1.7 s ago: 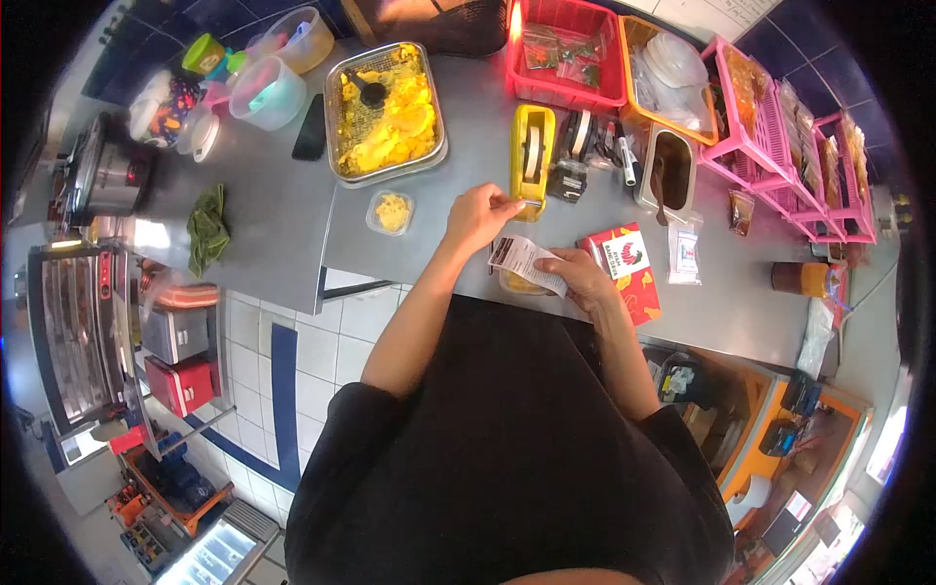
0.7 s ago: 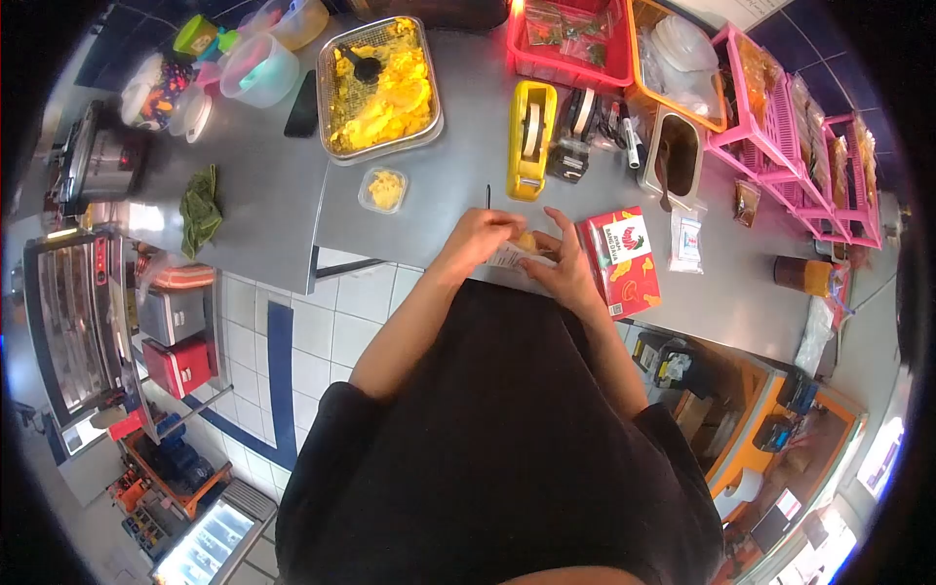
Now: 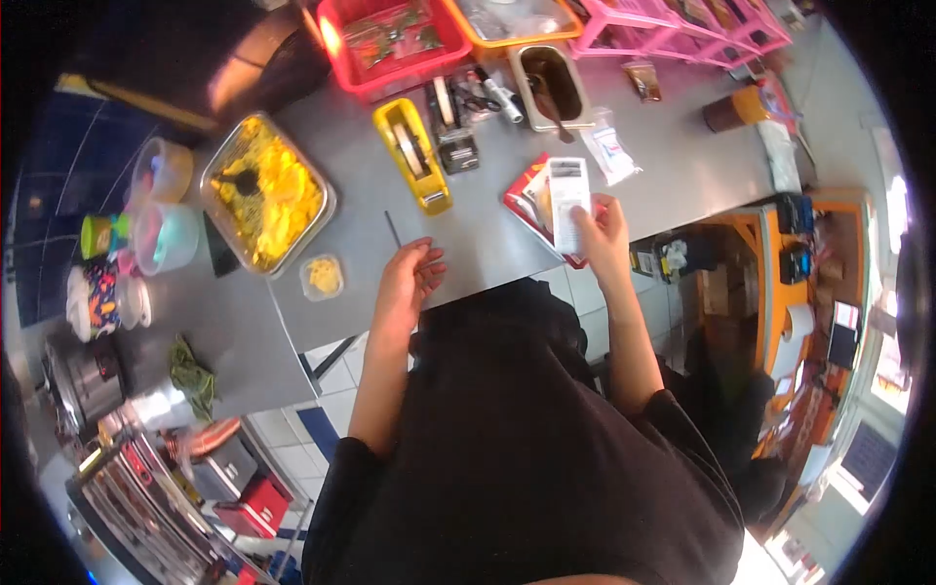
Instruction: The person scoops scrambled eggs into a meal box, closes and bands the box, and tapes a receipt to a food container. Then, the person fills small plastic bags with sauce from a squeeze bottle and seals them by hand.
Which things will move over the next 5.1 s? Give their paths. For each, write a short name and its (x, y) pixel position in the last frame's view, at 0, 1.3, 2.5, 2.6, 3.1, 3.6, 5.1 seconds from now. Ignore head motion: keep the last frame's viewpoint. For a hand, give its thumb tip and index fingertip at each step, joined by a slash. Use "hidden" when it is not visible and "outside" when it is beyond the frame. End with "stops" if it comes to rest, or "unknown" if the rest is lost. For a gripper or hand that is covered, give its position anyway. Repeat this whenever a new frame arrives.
white paper receipt: (569, 202) (602, 196) stops
small clear tub of scrambled eggs: (553, 200) (591, 200) stops
small clear tub of scrambled eggs: (323, 276) (452, 246) (483, 265) (482, 263) (454, 225) (453, 225) (463, 250)
red and white meal box: (541, 208) (586, 194) stops
left hand: (421, 246)/(431, 242) (487, 256)/(437, 220) (517, 277)/(479, 228) (517, 278)/(483, 223) (437, 191)/(439, 197) (479, 269)/(487, 279) (425, 207)/(422, 211)
right hand: (576, 207)/(583, 201) (616, 226)/(618, 170) (493, 258)/(483, 250) (487, 249)/(475, 253) (462, 212)/(458, 228) (457, 204)/(457, 214) (464, 235)/(458, 235)

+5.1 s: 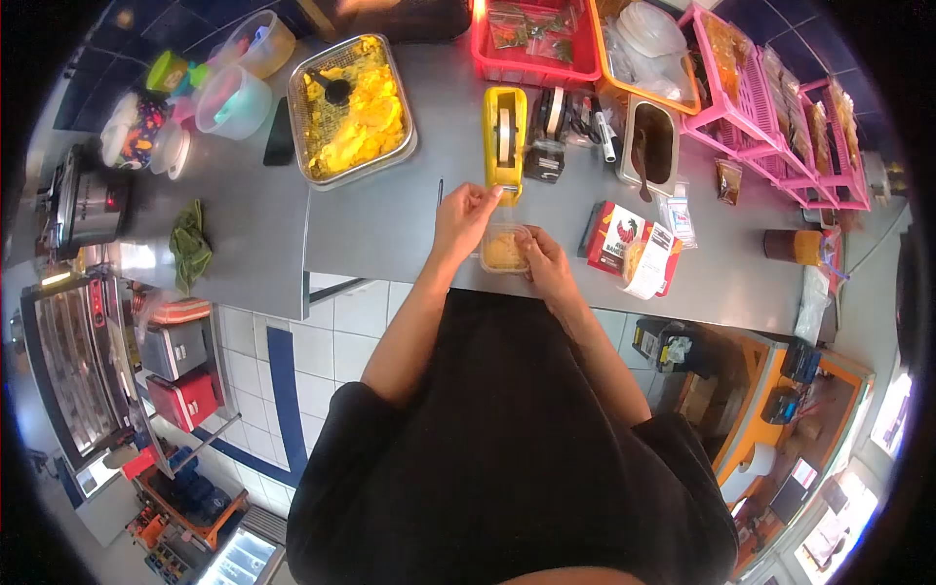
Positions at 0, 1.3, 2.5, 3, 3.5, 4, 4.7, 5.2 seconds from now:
white paper receipt: (652, 260) (652, 260) (652, 260) (652, 260) (652, 260) (649, 260) (642, 261) (697, 298)
small clear tub of scrambled eggs: (641, 260) (641, 260) (641, 260) (641, 260) (641, 260) (637, 260) (630, 257) (691, 290)
small clear tub of scrambled eggs: (505, 250) (544, 319) (720, 289) (720, 289) (720, 289) (720, 289) (714, 289) (733, 295)
red and white meal box: (632, 247) (632, 247) (632, 247) (632, 247) (632, 247) (631, 250) (624, 250) (681, 287)
left hand: (497, 194)/(491, 196) (572, 277)/(579, 276) (832, 476)/(830, 482) (824, 478)/(825, 486) (839, 372)/(841, 362) (611, 223)/(600, 211) (611, 224)/(602, 212) (691, 249)/(684, 244)
right hand: (519, 236)/(511, 233) (579, 337)/(599, 299) (661, 326)/(664, 293) (679, 343)/(680, 296) (675, 339)/(669, 302) (674, 274)/(689, 260) (700, 286)/(726, 273) (728, 302)/(741, 292)

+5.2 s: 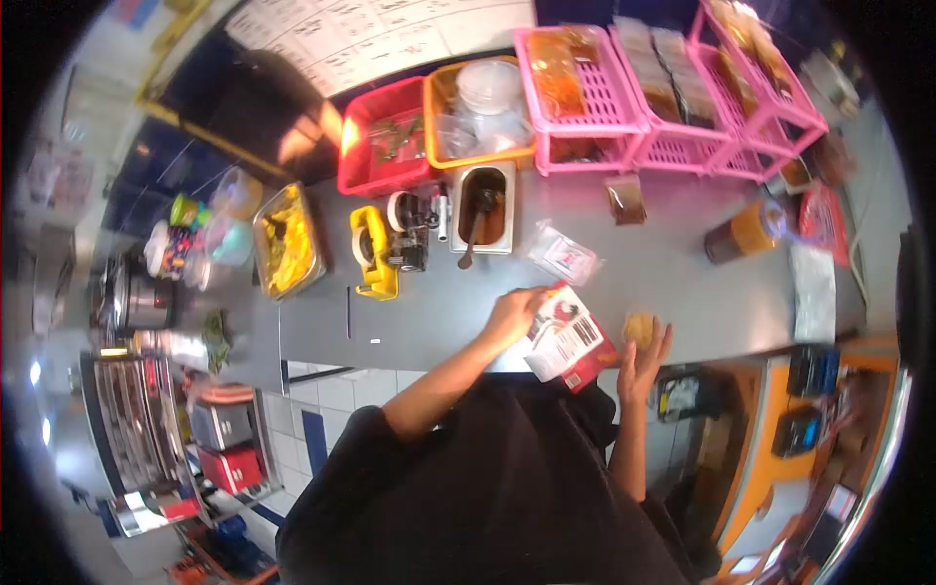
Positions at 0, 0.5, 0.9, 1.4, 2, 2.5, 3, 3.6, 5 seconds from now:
white paper receipt: (563, 347) (614, 305) stops
small clear tub of scrambled eggs: (553, 339) (611, 292) stops
small clear tub of scrambled eggs: (639, 329) (668, 305) stops
red and white meal box: (569, 336) (620, 302) stops
clear bag of black spoons: hidden hidden hidden hidden (451, 76) (427, 133) (377, 255) (511, 405) (427, 408)
left hand: (545, 295)/(548, 291) (543, 268)/(547, 276) (401, 304)/(409, 305) (333, 284)/(343, 281) (453, 137)/(456, 126) (424, 119)/(418, 124) (350, 248)/(352, 240) (492, 395)/(504, 381) (415, 410)/(419, 404)
right hand: (629, 339)/(656, 321) (688, 329)/(704, 313) (456, 110)/(465, 108) (454, 120)/(470, 120) (440, 83)/(459, 63) (430, 155)/(441, 138) (394, 304)/(407, 266) (526, 431)/(538, 405) (442, 433)/(453, 419)

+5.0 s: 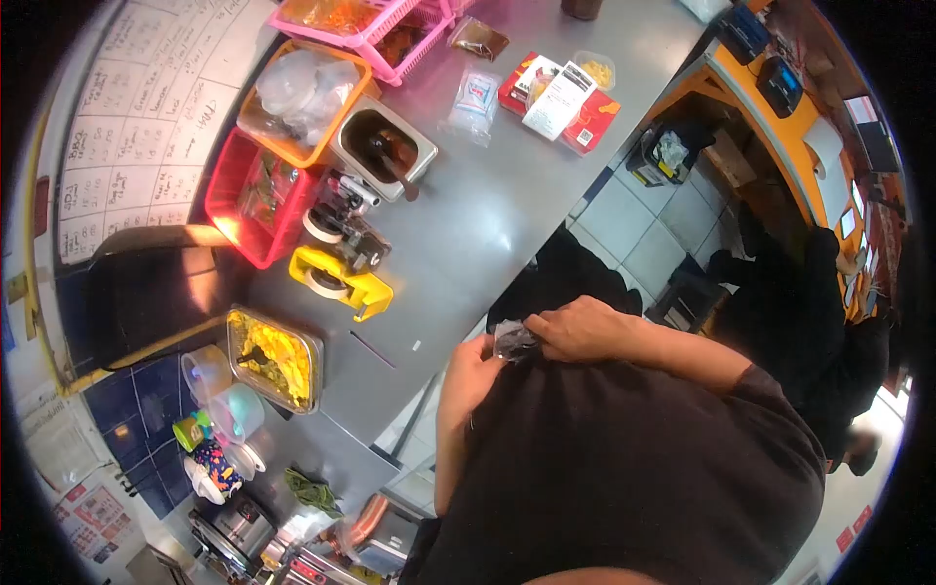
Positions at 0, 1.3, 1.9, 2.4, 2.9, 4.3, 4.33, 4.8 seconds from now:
clear bag of black spoons: (515, 341) (468, 341) (537, 302) (280, 97) hidden hidden hidden hidden
wrapped black plastic spoon: hidden hidden (414, 345) (392, 344) (440, 305) (453, 220) (453, 219) (462, 235)
black mesh food cover: (154, 297) (154, 297) (154, 297) (154, 297) (154, 297) (257, 316) stops
left hand: (507, 354)/(505, 347) (466, 348)/(475, 346) (378, 378)/(386, 371) (350, 388)/(366, 383) (322, 401)/(330, 382) (281, 395)/(307, 373) (283, 392)/(307, 373) (357, 336)/(350, 343)
right hand: (549, 346)/(544, 325) (505, 349)/(490, 323) (574, 324)/(557, 298) (250, 167)/(231, 115) (425, 345)/(428, 333) (421, 243)/(428, 243) (422, 242)/(430, 243) (434, 252)/(448, 256)

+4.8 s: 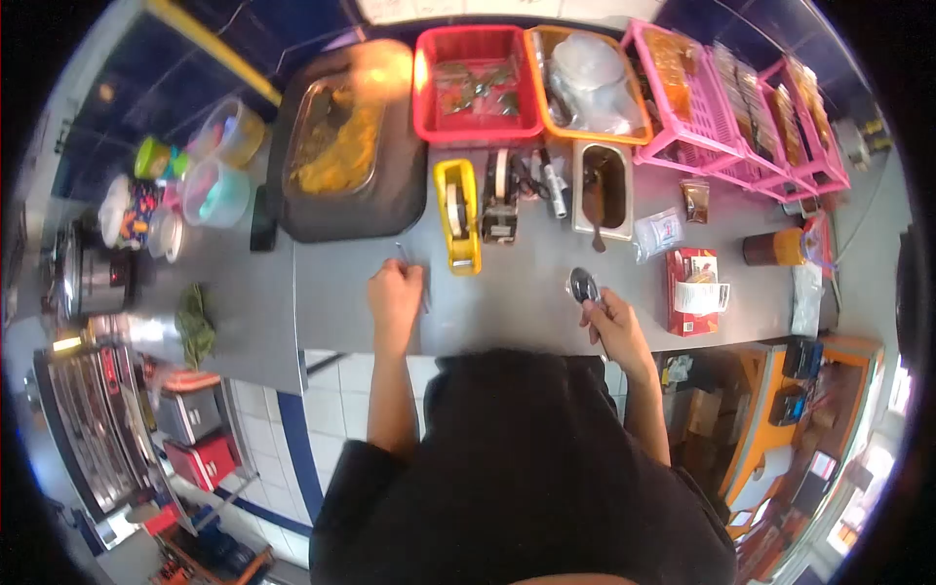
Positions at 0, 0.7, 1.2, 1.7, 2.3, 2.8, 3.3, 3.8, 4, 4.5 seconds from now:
white paper receipt: (701, 298) (701, 298) (701, 298) (701, 298) (701, 298) (701, 298) (701, 298) (667, 295) (673, 271) (683, 251)
small clear tub of scrambled eggs: (709, 291) (709, 291) (709, 291) (709, 291) (709, 291) (709, 291) (709, 291) (658, 282) (653, 268) (651, 235)
small clear tub of scrambled eggs: (728, 301) (728, 301) (728, 301) (728, 301) (729, 299) (718, 334) (702, 322) (712, 305) (700, 300) (675, 292)
wrapped black plastic spoon: (591, 304) (610, 341) (666, 267) (613, 279) stops
thin dark stick: (411, 273) (477, 210) (527, 165) hidden hidden hidden hidden hidden hidden hidden
black smartphone: (263, 219) (263, 219) (263, 224) (281, 252) (608, 344) (614, 313) (667, 324) stops
left hand: (424, 271)/(408, 269) (288, 224)/(275, 216) (274, 230)/(240, 228) (296, 258)/(251, 271) (596, 371)/(549, 354) (602, 324)/(560, 315) (660, 326)/(630, 297) (671, 312)/(676, 278) (683, 296)/(684, 254) (723, 299)/(730, 261)
right hand: (587, 302)/(586, 312) (610, 332)/(611, 336) (666, 291)/(678, 269) (636, 321)/(647, 305) (731, 319)/(750, 296) (716, 347)/(737, 333) (695, 338)/(724, 323) (708, 321)/(728, 308) (700, 318)/(723, 300) (719, 329)/(730, 310)

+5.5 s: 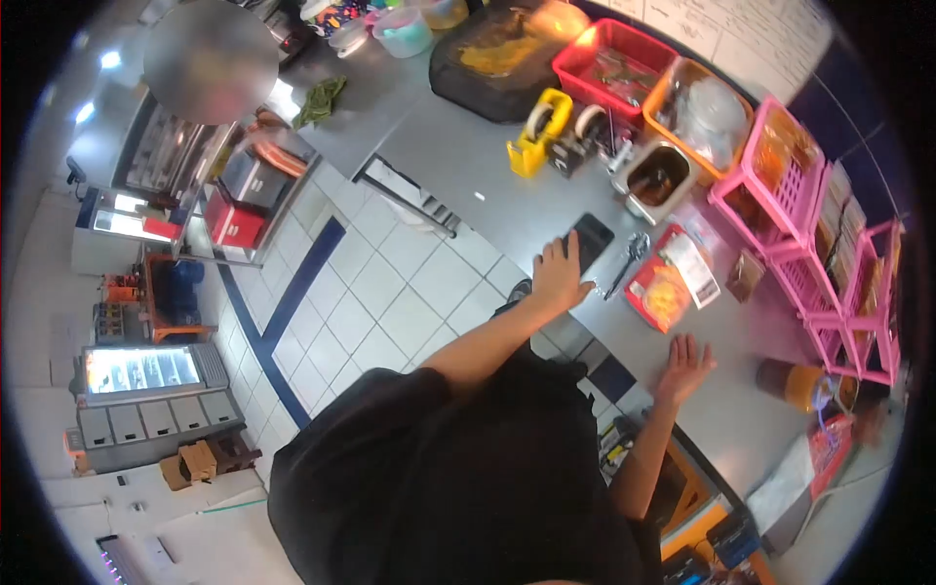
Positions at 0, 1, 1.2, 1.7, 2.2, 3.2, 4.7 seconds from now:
black smartphone: (584, 244) (428, 53) (428, 53) (428, 53) hidden hidden hidden
green cloth: (320, 99) (318, 89) (322, 95) (464, 194) (459, 139) (567, 183) hidden
pack of small clear plastic bags: (698, 227) (698, 227) (698, 227) (698, 227) (698, 227) (698, 227) (711, 431)
left hand: (587, 284)/(569, 230) (349, 88)/(333, 80) (340, 97)/(324, 95) (429, 204)/(434, 211) (462, 144)/(447, 135) (584, 191)/(558, 167) (704, 449)/(735, 427)
right hand: (715, 362)/(706, 343) (634, 399)/(655, 405) (595, 428)/(608, 437) (583, 389)/(583, 396) (586, 431)/(587, 426) (730, 243)/(728, 235) (735, 458)/(739, 459)

